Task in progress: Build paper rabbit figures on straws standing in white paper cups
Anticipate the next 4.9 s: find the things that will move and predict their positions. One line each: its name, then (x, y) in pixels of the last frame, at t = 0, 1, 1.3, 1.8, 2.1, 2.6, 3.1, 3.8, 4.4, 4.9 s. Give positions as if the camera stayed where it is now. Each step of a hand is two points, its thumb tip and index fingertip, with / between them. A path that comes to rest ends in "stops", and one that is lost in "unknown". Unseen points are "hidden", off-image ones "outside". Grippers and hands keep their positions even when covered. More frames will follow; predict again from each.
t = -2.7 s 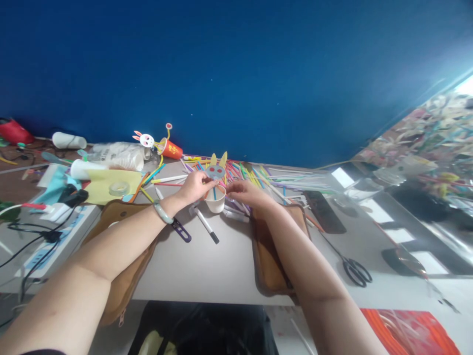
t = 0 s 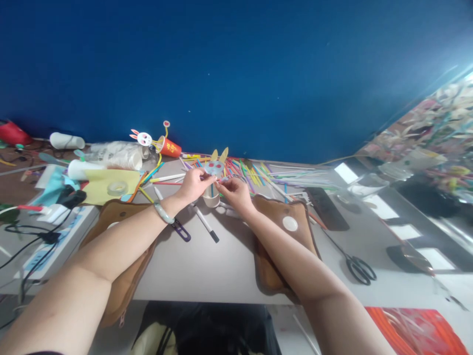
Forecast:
blue paper rabbit with yellow ears on straws in white cup: (213, 185) (212, 184) (212, 185) (212, 185) (212, 185) (211, 183) (210, 183) (212, 178) (209, 173) (210, 173)
left hand: (217, 176)/(212, 180) (219, 175)/(214, 176) (219, 175)/(212, 178) (220, 176)/(207, 179) (221, 175)/(213, 176) (217, 172)/(212, 172) (217, 177)/(212, 174) (217, 196)/(211, 181) (215, 185)/(211, 173) (215, 187)/(209, 174)
right hand: (215, 183)/(223, 189) (221, 186)/(226, 188) (219, 184)/(225, 188) (219, 181)/(225, 187) (220, 184)/(227, 189) (217, 183)/(227, 188) (217, 180)/(224, 187) (226, 173)/(225, 185) (223, 178)/(224, 182) (227, 175)/(227, 183)

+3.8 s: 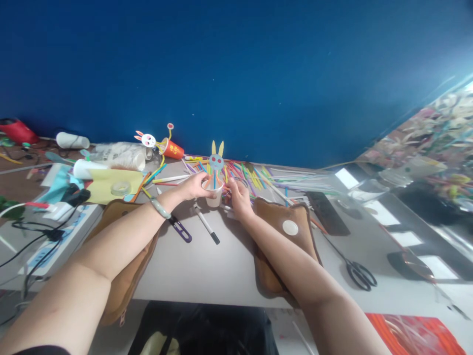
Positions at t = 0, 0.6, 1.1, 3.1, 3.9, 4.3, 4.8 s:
blue paper rabbit with yellow ears on straws in white cup: (214, 180) (212, 175) (212, 175) (215, 171) (228, 164) stops
left hand: (219, 197)/(213, 183) (217, 187)/(213, 175) (216, 189)/(211, 176) (221, 189)/(216, 174) (214, 176)/(210, 167) (214, 175)/(210, 166) (214, 178)/(215, 166)
right hand: (228, 176)/(226, 187) (225, 181)/(226, 184) (229, 177)/(228, 186) (214, 193)/(221, 175) (224, 184)/(239, 168) stops

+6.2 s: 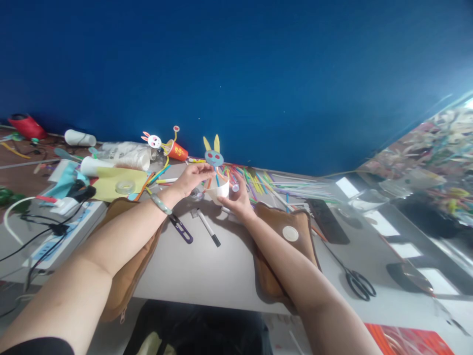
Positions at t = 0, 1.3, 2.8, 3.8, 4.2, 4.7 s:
blue paper rabbit with yellow ears on straws in white cup: (217, 177) (211, 179) (225, 171) (228, 170) stops
left hand: (219, 173)/(215, 172) (215, 169)/(208, 173) (210, 159)/(209, 167) (85, 140)/(83, 136) (71, 176)/(64, 177) (72, 172)/(58, 151)

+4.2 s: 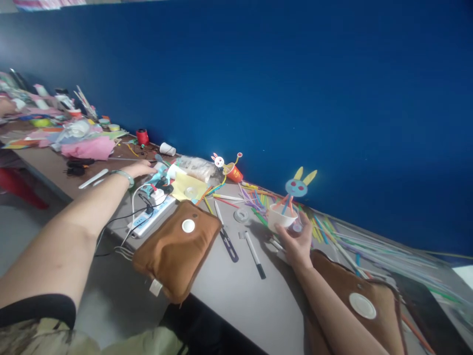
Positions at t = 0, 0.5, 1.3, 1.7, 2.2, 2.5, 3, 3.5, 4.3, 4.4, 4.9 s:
red paper animal on purple straws in white cup: hidden (164, 158) (174, 131) (182, 111) (258, 160) (257, 175) (245, 176) (239, 177) (245, 172) stops
light blue paper animal on green straws in white cup: (170, 169) (170, 169) (178, 159) (183, 153) (190, 171) stops
left hand: (159, 175)/(155, 174) (161, 172)/(157, 156) unknown

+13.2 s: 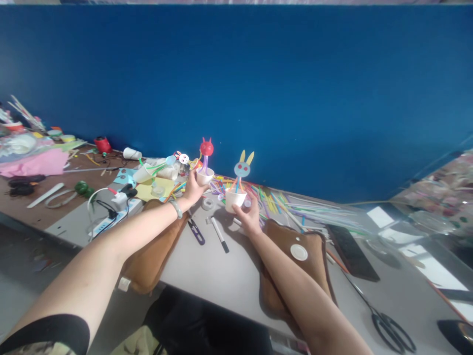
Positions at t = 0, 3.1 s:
left hand: (210, 186)/(199, 169) (145, 176)/(142, 166)

